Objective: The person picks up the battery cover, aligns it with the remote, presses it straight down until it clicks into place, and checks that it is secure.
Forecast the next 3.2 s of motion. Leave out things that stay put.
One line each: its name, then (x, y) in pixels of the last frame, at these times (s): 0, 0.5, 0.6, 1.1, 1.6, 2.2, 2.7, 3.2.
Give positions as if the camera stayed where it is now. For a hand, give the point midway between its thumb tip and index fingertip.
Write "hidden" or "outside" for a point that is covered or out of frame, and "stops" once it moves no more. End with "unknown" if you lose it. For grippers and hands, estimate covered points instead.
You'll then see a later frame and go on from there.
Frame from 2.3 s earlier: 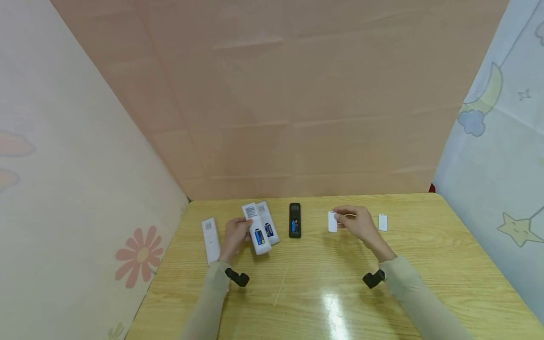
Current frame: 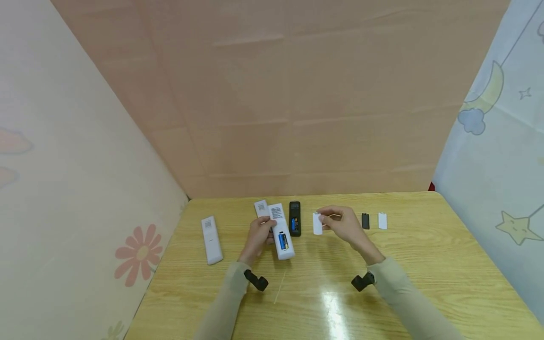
white remote control: (281, 231) (287, 231) (288, 232) (292, 233) (294, 233) stops
white battery cover: (317, 224) (315, 224) (315, 224) (310, 226) (304, 231) (299, 239) stops
left hand: (278, 221) (284, 221) (285, 221) (289, 222) (292, 222) stops
right hand: (324, 217) (322, 217) (321, 217) (316, 220) (310, 224) (306, 231) stops

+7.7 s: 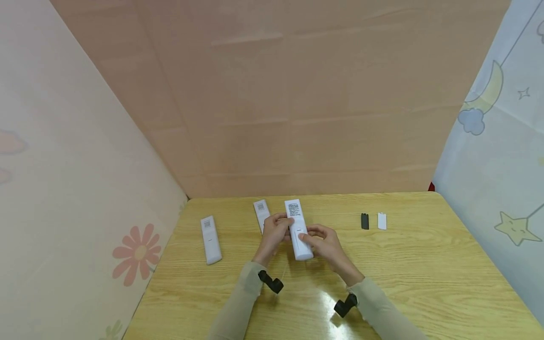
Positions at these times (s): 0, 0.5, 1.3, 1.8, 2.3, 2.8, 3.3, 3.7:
white remote control: (298, 230) (299, 230) (300, 229) (300, 230) (299, 229) (293, 228) (284, 224) (280, 221)
white battery cover: (301, 241) (301, 241) (303, 240) (303, 240) (301, 239) (295, 238) (287, 234) (282, 230)
left hand: (296, 218) (297, 218) (298, 218) (298, 218) (296, 217) (289, 218) (281, 214) (275, 210)
right hand: (306, 234) (307, 234) (308, 233) (308, 234) (306, 233) (303, 234) (298, 236) (294, 234)

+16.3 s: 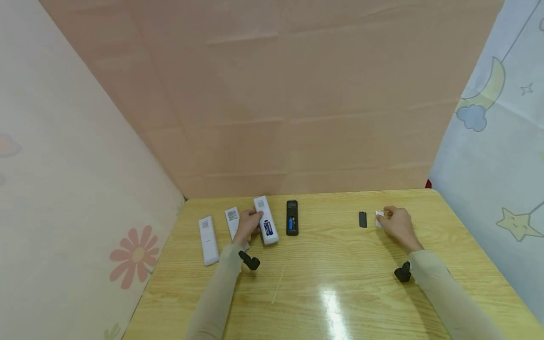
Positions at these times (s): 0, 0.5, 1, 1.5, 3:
white battery cover: (379, 219) (382, 219) (384, 220) (379, 219) (366, 219)
right hand: (388, 214) (390, 216) (392, 214) (387, 213) (375, 212)

